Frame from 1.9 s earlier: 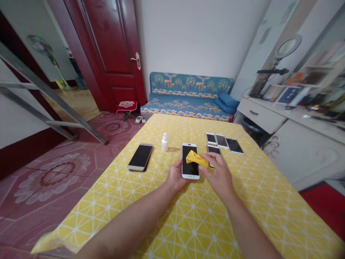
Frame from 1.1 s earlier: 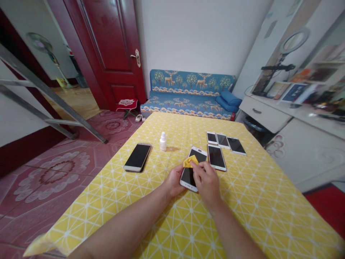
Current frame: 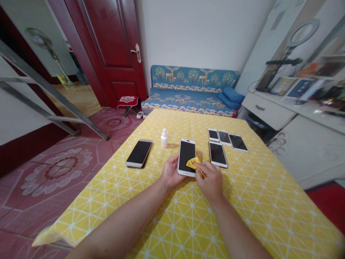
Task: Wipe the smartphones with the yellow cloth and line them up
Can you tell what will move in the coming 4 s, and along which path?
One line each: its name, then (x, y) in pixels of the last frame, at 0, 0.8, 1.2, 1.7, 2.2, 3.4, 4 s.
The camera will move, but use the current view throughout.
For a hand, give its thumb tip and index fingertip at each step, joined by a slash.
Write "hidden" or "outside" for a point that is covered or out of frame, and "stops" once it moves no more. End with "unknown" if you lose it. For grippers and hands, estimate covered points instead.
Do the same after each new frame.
yellow cloth: (194, 163) (200, 151) (205, 151) (182, 168) (189, 162) (211, 154) (200, 156)
white smartphone with pink back: (187, 158) (195, 167) (195, 166) (187, 156) (185, 158) (194, 170) (194, 174)
left hand: (182, 155)/(191, 154) (196, 168)/(201, 161) (193, 165)/(200, 157) (179, 152)/(190, 156) (180, 156)/(186, 157) (197, 174)/(205, 174) (191, 163)/(197, 168)
right hand: (199, 170)/(192, 165) (207, 162)/(200, 153) (212, 160)/(208, 150) (190, 174)/(181, 170) (195, 174)/(191, 164) (213, 161)/(210, 156) (208, 163)/(202, 155)

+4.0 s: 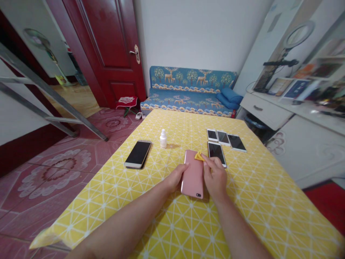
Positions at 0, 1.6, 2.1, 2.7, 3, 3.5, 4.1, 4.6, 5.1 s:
yellow cloth: (199, 156) (185, 167) (204, 159) (199, 166) (197, 169) (193, 175) stops
white smartphone with pink back: (193, 174) (188, 159) (187, 174) (173, 156) (182, 163) (241, 150) (247, 161) (245, 159) (234, 157)
left hand: (190, 163)/(196, 168) (186, 160)/(187, 161) (191, 164)/(200, 165) (164, 149)/(183, 150) (176, 155)/(189, 154) (187, 159)/(190, 153) stops
right hand: (207, 163)/(201, 155) (195, 176)/(188, 170) (207, 164)/(206, 157) (182, 170)/(180, 170) (185, 171)/(183, 170) (246, 159)/(247, 162) (253, 163)/(254, 168) (252, 163)/(249, 167) (238, 162)/(241, 160)

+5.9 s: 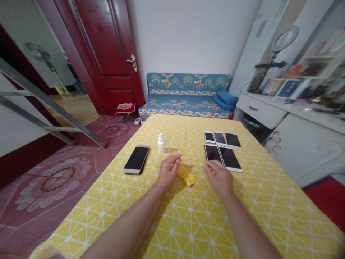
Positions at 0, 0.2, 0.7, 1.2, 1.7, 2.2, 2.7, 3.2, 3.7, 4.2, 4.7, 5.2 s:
yellow cloth: (185, 176) (184, 174) (182, 173) (184, 172) (200, 163) (181, 171) (187, 162) (200, 156) (184, 166) (180, 176) (208, 159) (206, 162)
gold smartphone: (137, 159) (136, 160) (139, 156) (157, 160) (181, 166) (178, 162) (185, 167) (190, 179) (187, 173) (191, 173) (192, 178) (187, 170)
left hand: (179, 159)/(182, 156) (152, 153)/(148, 145) (147, 156)/(132, 144) unknown
right hand: (206, 166)/(204, 162) (182, 184)/(182, 170) (185, 182)/(183, 173) (191, 174)/(187, 174) (203, 163)/(202, 161) (189, 178)/(183, 175) (195, 169)/(187, 163) (203, 164)/(199, 154) (192, 176)/(184, 166) (191, 181)/(181, 177) (211, 163)/(206, 156) (207, 163)/(207, 159)

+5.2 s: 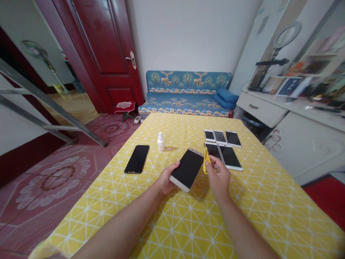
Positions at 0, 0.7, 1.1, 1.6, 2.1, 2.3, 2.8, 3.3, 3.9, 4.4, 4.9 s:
yellow cloth: (206, 160) (189, 166) (180, 173) (192, 168) (174, 173) (176, 174) (195, 162) (184, 168) (186, 162) (200, 155) (178, 175)
gold smartphone: (187, 169) (182, 159) (183, 157) (181, 156) (192, 160) (195, 163) (181, 153) (183, 165) (187, 174) (184, 172) (175, 161)
left hand: (180, 162)/(190, 165) (180, 160)/(182, 160) (183, 163)/(180, 161) (182, 162)/(183, 155) (182, 161)/(193, 164) (184, 165)/(191, 162) (182, 167)/(178, 151) (183, 165)/(190, 163) (178, 159)/(192, 170) (182, 163)/(193, 165) (171, 155)/(183, 155)
right hand: (208, 162)/(207, 157) (194, 174)/(190, 169) (187, 179)/(181, 177) (195, 171)/(194, 166) (182, 180)/(176, 176) (182, 180)/(177, 177) (197, 167)/(196, 163) (187, 174)/(183, 167) (191, 171)/(183, 164) (200, 164)/(195, 155) (184, 180)/(176, 178)

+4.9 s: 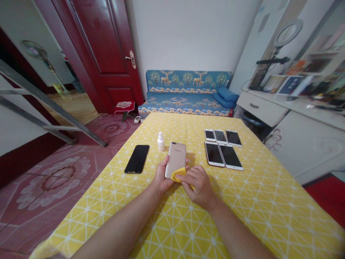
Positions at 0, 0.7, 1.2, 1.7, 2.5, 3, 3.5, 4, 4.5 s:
yellow cloth: (178, 175) (211, 168) (199, 176) (184, 185) (184, 185) (184, 185) (184, 185) (184, 185) (180, 179)
gold smartphone: (176, 161) (188, 181) (186, 175) (184, 168) (260, 160) (254, 159) (251, 158) (248, 157) (248, 157)
left hand: (172, 155)/(184, 155) (186, 169)/(190, 174) unknown
right hand: (184, 180)/(177, 178) (210, 163)/(207, 160) (190, 170)/(187, 169) (191, 171)/(186, 176) (271, 169)/(274, 174) (262, 167)/(266, 169) unknown

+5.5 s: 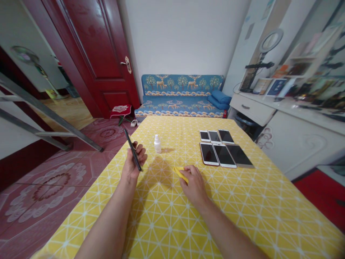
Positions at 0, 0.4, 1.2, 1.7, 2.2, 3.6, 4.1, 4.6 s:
yellow cloth: (181, 174) (195, 166) (181, 170) (185, 162) (202, 156) (183, 163) (188, 161) (177, 173)
black smartphone: (133, 150) (175, 168) (177, 162) (183, 169) (187, 179) (183, 175) (182, 172) (180, 167)
left hand: (134, 149)/(139, 146) (176, 166)/(177, 165) (171, 160)/(182, 163) (176, 165)/(187, 171) (187, 176)/(195, 174) (178, 165)/(188, 174) (177, 166)/(185, 171) (174, 163)/(181, 166)
right hand: (184, 178)/(179, 174) (197, 165)/(194, 165) (187, 175)/(182, 171) (190, 170)/(184, 163) (203, 162)/(202, 153) (188, 172)/(182, 166) (192, 169)/(186, 163) (185, 179)/(177, 176)

